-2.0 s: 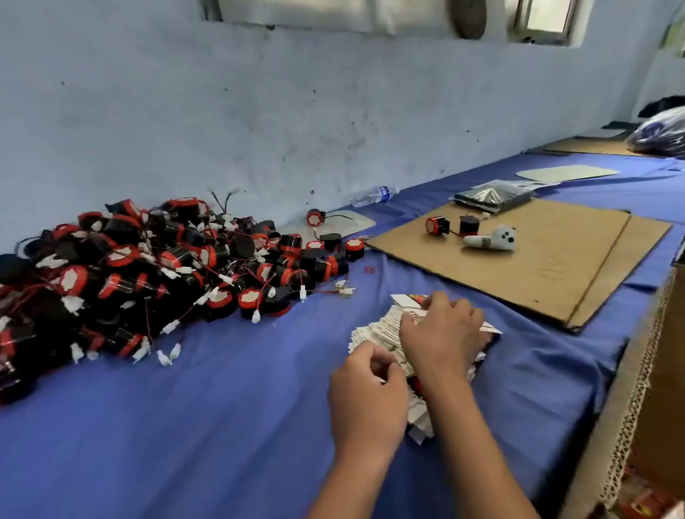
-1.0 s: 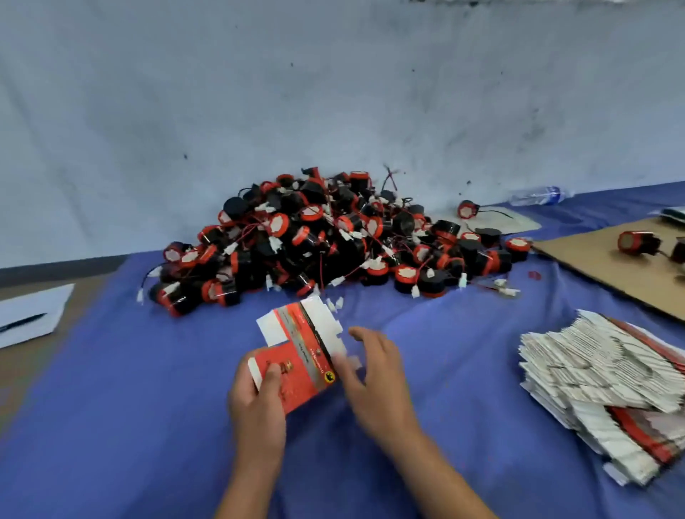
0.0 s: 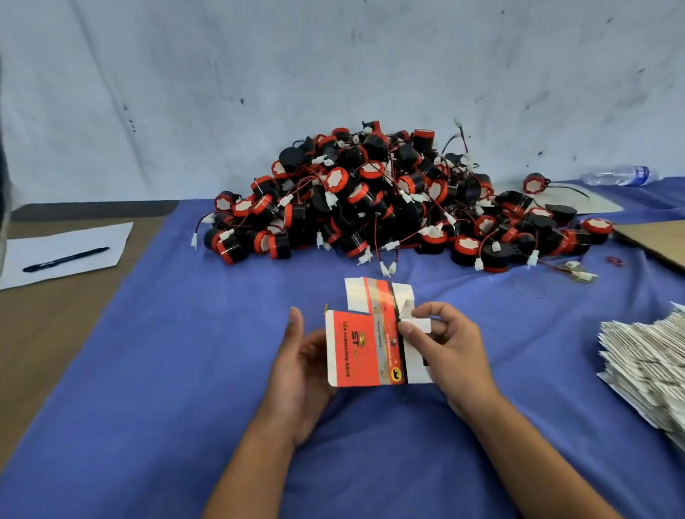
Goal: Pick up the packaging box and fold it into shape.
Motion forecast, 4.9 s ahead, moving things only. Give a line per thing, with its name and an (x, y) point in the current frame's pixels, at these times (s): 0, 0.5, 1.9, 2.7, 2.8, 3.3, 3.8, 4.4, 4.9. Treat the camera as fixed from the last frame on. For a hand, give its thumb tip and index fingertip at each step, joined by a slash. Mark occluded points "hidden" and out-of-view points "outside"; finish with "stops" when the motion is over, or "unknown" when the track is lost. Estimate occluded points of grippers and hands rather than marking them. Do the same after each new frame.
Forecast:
red and white packaging box: (375, 337) (356, 327) (381, 323) (363, 339) (358, 342) (353, 356) (361, 352) (384, 323) (405, 306)
left hand: (301, 308)/(358, 323) (355, 320)/(386, 319) (392, 335)/(379, 313) (355, 303)/(369, 315) (345, 299)/(362, 310) (339, 307)/(366, 325) (335, 304)/(358, 307) (355, 299)/(353, 293) (388, 313)/(376, 305)
right hand: (399, 323)/(411, 316) (383, 325)/(383, 329) (397, 311)/(391, 301) (362, 372)/(368, 282) (358, 374)/(366, 283) (358, 379)/(350, 297) (360, 374)/(349, 294) (373, 323)/(389, 270) (395, 299)/(407, 287)

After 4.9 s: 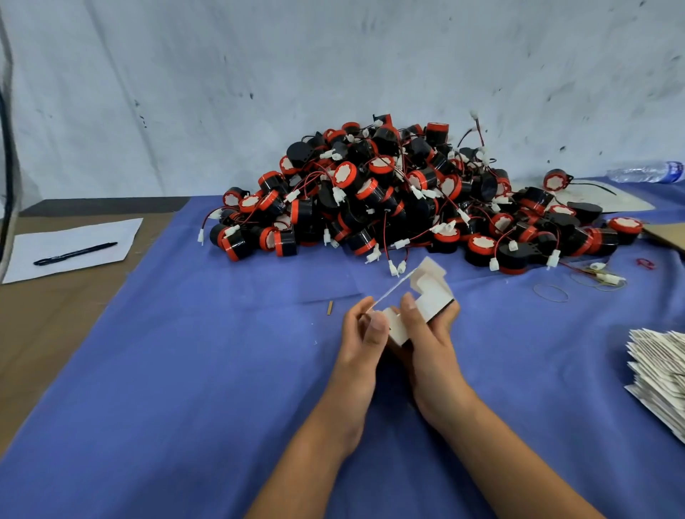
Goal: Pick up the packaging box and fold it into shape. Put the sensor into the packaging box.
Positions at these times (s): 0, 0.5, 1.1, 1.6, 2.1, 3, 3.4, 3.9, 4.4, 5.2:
red and white packaging box: (412, 305) (356, 331) (362, 320) (340, 312) (373, 327) (368, 325) (352, 317) (313, 314) (310, 314) (309, 319)
black and red wired sensor: (362, 243) (362, 243) (362, 243) (362, 243) (362, 243) (362, 243) (362, 243) (349, 240) (378, 237) (312, 293)
left hand: (392, 313)/(381, 304) (354, 310)/(349, 298) (345, 312)/(340, 285) (323, 309)/(330, 273) (344, 306)/(357, 282) (335, 302)/(359, 289) (346, 307)/(340, 303) (278, 317)/(287, 322) (276, 304)/(286, 320) (276, 301)/(304, 304)
right hand: (401, 298)/(415, 285) (392, 304)/(375, 283) (375, 323)/(375, 301) (356, 320)/(340, 303) (363, 324)/(361, 304) (359, 340)/(353, 311) (347, 360)/(337, 352) (340, 263)/(344, 237) (366, 232)/(373, 241) (294, 316)/(303, 268)

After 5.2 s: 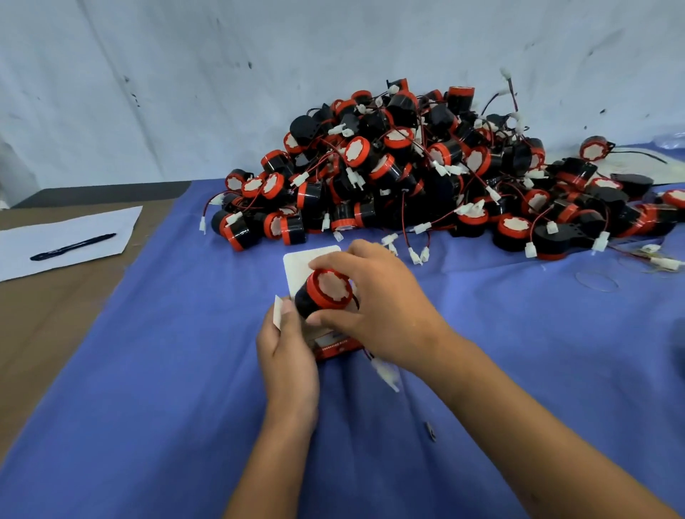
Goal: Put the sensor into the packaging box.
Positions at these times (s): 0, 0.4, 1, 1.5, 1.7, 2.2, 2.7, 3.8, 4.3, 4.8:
red and white packaging box: (321, 321) (314, 318) (334, 327) (341, 323) (349, 321) (349, 323) (343, 318) (363, 324) (362, 321) (361, 313)
black and red wired sensor: (324, 293) (315, 308) (328, 325) (342, 325) (345, 322) (339, 324) (338, 320) (362, 325) (365, 321) hidden
left hand: (284, 301)/(315, 304) (276, 298)/(307, 316) (289, 296)/(315, 314) (322, 296)/(326, 309) (320, 305)/(324, 305) (320, 322)/(340, 310) (315, 325)/(332, 309) (347, 328)/(361, 309) (361, 325)/(354, 299) (369, 321)/(365, 314)
right hand: (304, 321)/(313, 264) (313, 303)/(335, 299) (318, 314)/(328, 315) (345, 298)/(357, 298) (370, 291)/(364, 281) (368, 334)/(336, 335) (388, 347)/(374, 361) (400, 298)/(390, 299) (399, 291)/(383, 276) (389, 329)/(373, 308)

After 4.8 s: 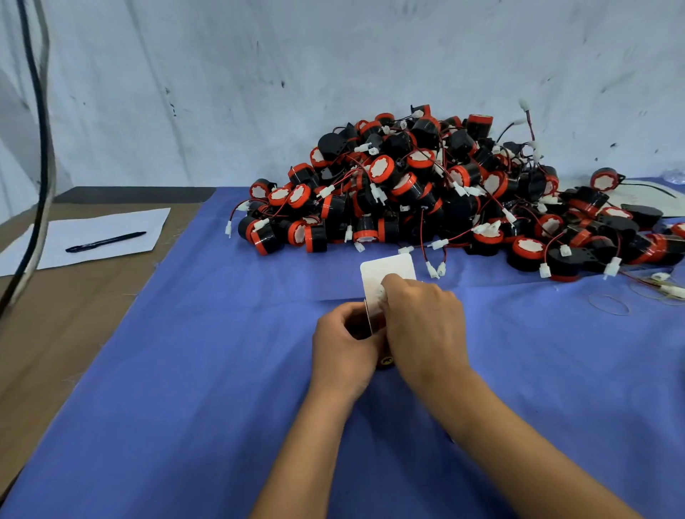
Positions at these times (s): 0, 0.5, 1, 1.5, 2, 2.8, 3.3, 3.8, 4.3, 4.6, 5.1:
red and white packaging box: (383, 319) (391, 319) (392, 322) (388, 321) (388, 323) (396, 319) (391, 327) (390, 341) (386, 334) (388, 336) (382, 333)
left hand: (391, 327)/(387, 319) (384, 331)/(385, 329) (390, 324)/(395, 320) (383, 333)/(392, 329) (375, 337)/(393, 326) (402, 350)/(389, 309) (358, 306)/(375, 306) (356, 326)/(385, 319) (391, 339)/(386, 319) (383, 350)/(376, 302) (375, 318)/(374, 294)
right hand: (410, 335)/(398, 313) (380, 301)/(389, 304) (367, 303)/(386, 329) (388, 322)/(371, 322) (367, 328)/(373, 327) (393, 339)/(402, 362) (395, 309)/(389, 293) (405, 329)/(389, 323) (387, 350)/(389, 321) (407, 311)/(389, 308) (402, 325)/(376, 305)

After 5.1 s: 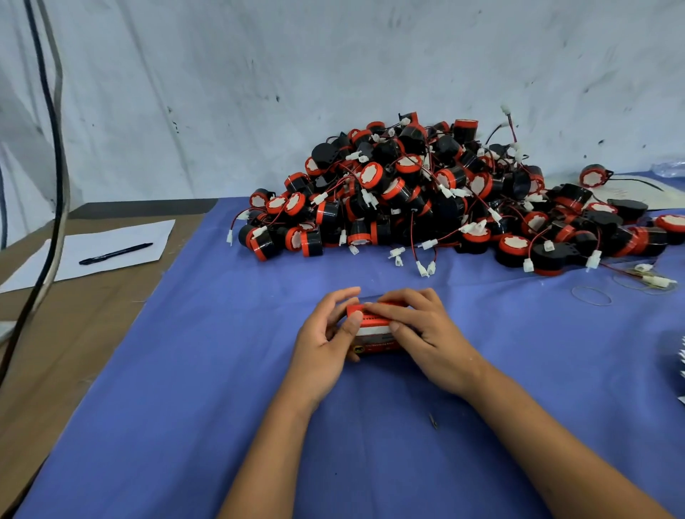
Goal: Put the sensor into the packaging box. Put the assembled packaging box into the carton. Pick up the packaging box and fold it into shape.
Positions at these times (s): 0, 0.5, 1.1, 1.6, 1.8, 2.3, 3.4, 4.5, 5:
red and white packaging box: (375, 330) (375, 326) (375, 321) (377, 320) (375, 319) (403, 317) hidden hidden hidden
red and white packaging box: hidden hidden hidden hidden hidden hidden hidden (614, 307) (438, 266)
stack of flat packaging boxes: outside outside outside outside outside outside outside (632, 392) (654, 380)
left hand: (364, 314)/(362, 292) (357, 323)/(366, 312) (367, 332)/(368, 315) (363, 335)/(369, 324) (365, 336)/(367, 331) (428, 308)/(420, 307) outside (592, 327)/(566, 319) (403, 278)/(407, 273)
right hand: (390, 320)/(366, 303) (395, 317)/(394, 314) (402, 318)/(391, 305) (395, 326)/(381, 314) (391, 328)/(380, 319) (447, 348)/(436, 310) outside (626, 317)/(647, 326) (494, 271)/(492, 297)

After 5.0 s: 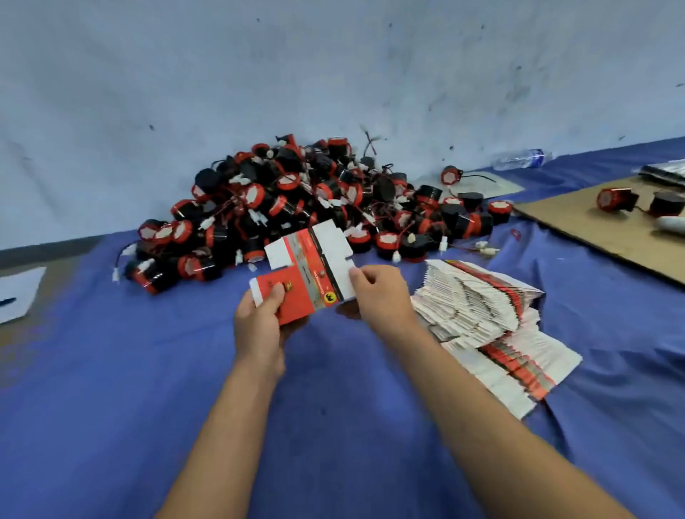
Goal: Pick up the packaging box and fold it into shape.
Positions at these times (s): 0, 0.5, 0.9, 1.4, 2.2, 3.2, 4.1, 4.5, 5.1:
red and white packaging box: (307, 272) (272, 324) (279, 314) (278, 333) (261, 313) (285, 307) (261, 330) (280, 310) (258, 323)
left hand: (280, 287)/(282, 282) (265, 327)/(272, 309) (198, 300)/(249, 295) (255, 322)/(280, 309) (241, 313)/(259, 307) (312, 347)/(255, 280) (271, 348)/(265, 297) (260, 339)/(237, 288) (252, 325)/(250, 297)
right hand: (351, 268)/(353, 290) (272, 319)/(303, 285) (291, 302)/(300, 283) (279, 321)/(276, 301) (270, 360)/(269, 285) (298, 288)/(268, 298) (257, 345)/(272, 275) (290, 305)/(302, 275) (281, 300)/(265, 287)

